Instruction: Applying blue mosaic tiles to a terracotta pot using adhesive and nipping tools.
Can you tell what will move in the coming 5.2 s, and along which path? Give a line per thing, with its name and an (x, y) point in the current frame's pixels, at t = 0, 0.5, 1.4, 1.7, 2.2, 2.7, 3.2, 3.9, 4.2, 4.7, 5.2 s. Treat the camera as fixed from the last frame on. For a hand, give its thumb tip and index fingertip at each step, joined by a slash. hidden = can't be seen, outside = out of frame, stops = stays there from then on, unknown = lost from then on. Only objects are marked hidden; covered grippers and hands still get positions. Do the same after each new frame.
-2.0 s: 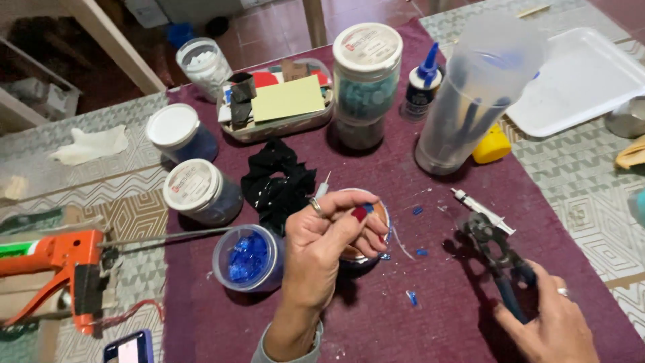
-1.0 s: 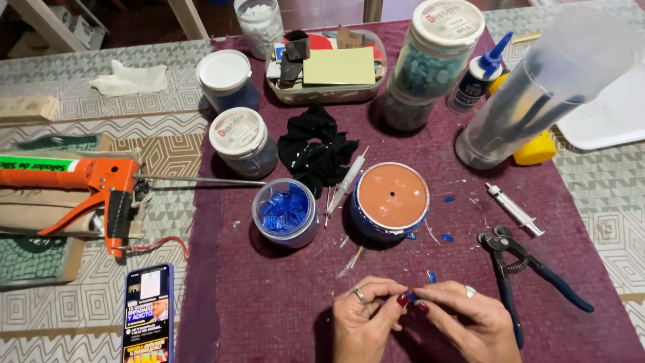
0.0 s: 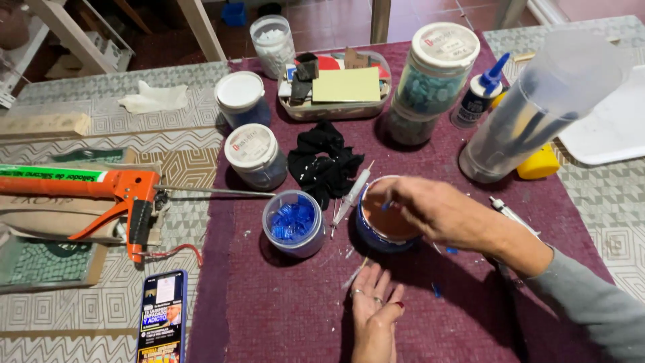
terracotta pot with blue mosaic: (387, 217) (390, 212) (394, 203) (393, 199) (406, 192) stops
small blue glass tile piece: (385, 206) (418, 212) (419, 196) (422, 182) (439, 154) (437, 171) (428, 181) (424, 183) (423, 183) hidden hidden
left hand: (396, 312)/(369, 267) (386, 301)/(362, 255) (387, 284)/(369, 245) (383, 268)/(373, 235) (383, 212)/(402, 195) (399, 216)/(403, 197) (408, 224)/(411, 199) (408, 225)/(407, 201) (408, 224)/(408, 199) (408, 223)/(406, 194) (404, 223)/(409, 202)
right hand: (406, 215)/(381, 201) (425, 218)/(413, 200) (426, 201)/(418, 192) (430, 184)/(430, 184) (447, 153)/(447, 158) (447, 183)/(443, 171) (432, 193)/(430, 185) (427, 195)/(424, 186) (429, 198)/(424, 183) (422, 202)/(418, 185) (471, 187)/(462, 166)

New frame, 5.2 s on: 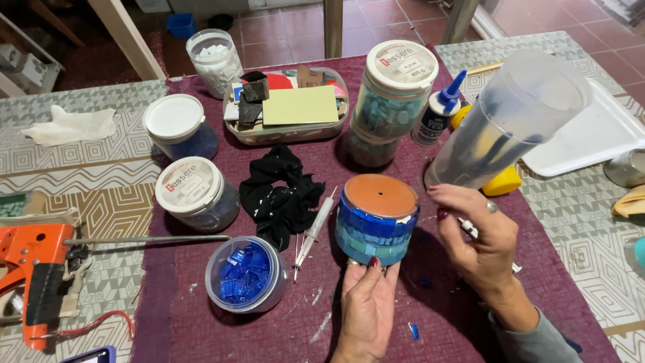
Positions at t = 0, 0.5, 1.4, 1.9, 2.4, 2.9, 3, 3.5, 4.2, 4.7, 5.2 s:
small blue glass tile piece: (392, 284) (392, 284) (392, 284) (392, 284) (412, 271) (435, 256) (433, 254) (434, 240) (418, 236) (392, 225) (389, 224)
left hand: (378, 262)/(381, 237) (380, 261)/(382, 235) (364, 258)/(366, 234) (360, 259)/(364, 237) (365, 267)/(366, 245) (370, 269)/(367, 235) (372, 273)/(369, 233) (376, 287)/(372, 238) (370, 287)/(367, 241) (370, 285)/(364, 261) (370, 287)/(365, 254)
right hand: (446, 220)/(436, 198) (399, 243)/(392, 226) (476, 270)/(467, 264) (412, 290)/(408, 275) (411, 309)/(394, 291) (441, 262)/(433, 250) (442, 258)/(435, 244) (435, 256)/(440, 240) (418, 254)/(427, 233) (404, 239)/(397, 234) (398, 238)/(393, 232)

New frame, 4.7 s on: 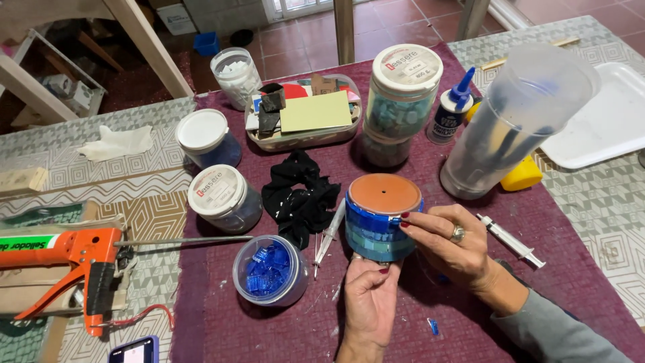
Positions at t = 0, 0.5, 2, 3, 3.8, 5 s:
left hand: (383, 278)/(376, 254) (383, 279)/(378, 248) (382, 280)/(375, 268) (385, 281)/(380, 246) (383, 282)/(377, 266) (393, 279)/(380, 232)
right hand: (412, 231)/(403, 227) (406, 231)/(400, 225) (415, 234)/(400, 223) (408, 242)/(401, 222) (414, 238)/(400, 231) (501, 224)/(493, 206)

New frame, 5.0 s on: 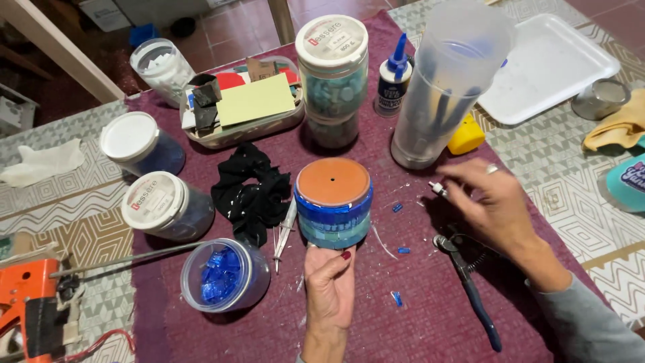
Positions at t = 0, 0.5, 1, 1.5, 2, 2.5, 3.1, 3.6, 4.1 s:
white adhesive syringe: (441, 190) (441, 190) (441, 190) (441, 190) (457, 198) (505, 190) (397, 216) (381, 217) (382, 215)
left hand: (348, 260)/(331, 214) (349, 263)/(332, 212) (345, 264)/(331, 215) (340, 261)/(329, 250) (335, 260)/(326, 257) (338, 261)/(326, 258) (335, 260)/(324, 260) (339, 260)/(326, 250) (338, 261)/(325, 254)
right hand: (450, 188)/(440, 171) (421, 219)/(406, 205) (430, 244)/(419, 234) (427, 233)/(421, 221) (465, 212)/(463, 194) (533, 194)/(538, 175) (463, 192)/(437, 175) (441, 197)/(419, 181) (433, 199)/(414, 173)

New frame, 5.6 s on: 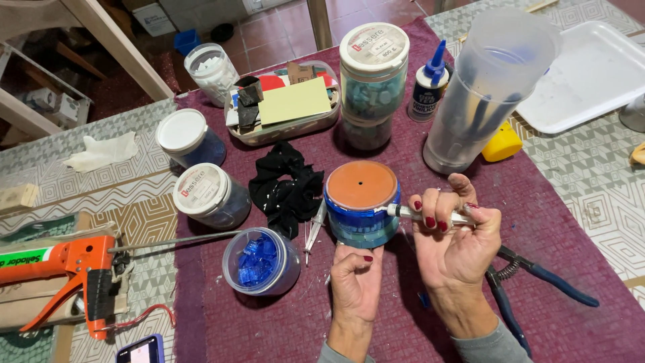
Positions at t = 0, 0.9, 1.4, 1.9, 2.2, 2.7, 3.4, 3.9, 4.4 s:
white adhesive syringe: (429, 215) (431, 215) (516, 219) (519, 211) stops
small blue glass tile piece: (429, 208) (429, 208) (429, 208) (429, 208) (430, 211) (432, 215) (435, 221) (435, 221) (440, 219)
right hand: (474, 205)/(455, 178) (474, 205)/(456, 177) (500, 222)/(493, 209) (459, 225)/(449, 210) (441, 222)/(428, 212) (444, 204)/(435, 192) (444, 232)/(437, 210) (446, 231)/(438, 216) (447, 230)/(433, 211)

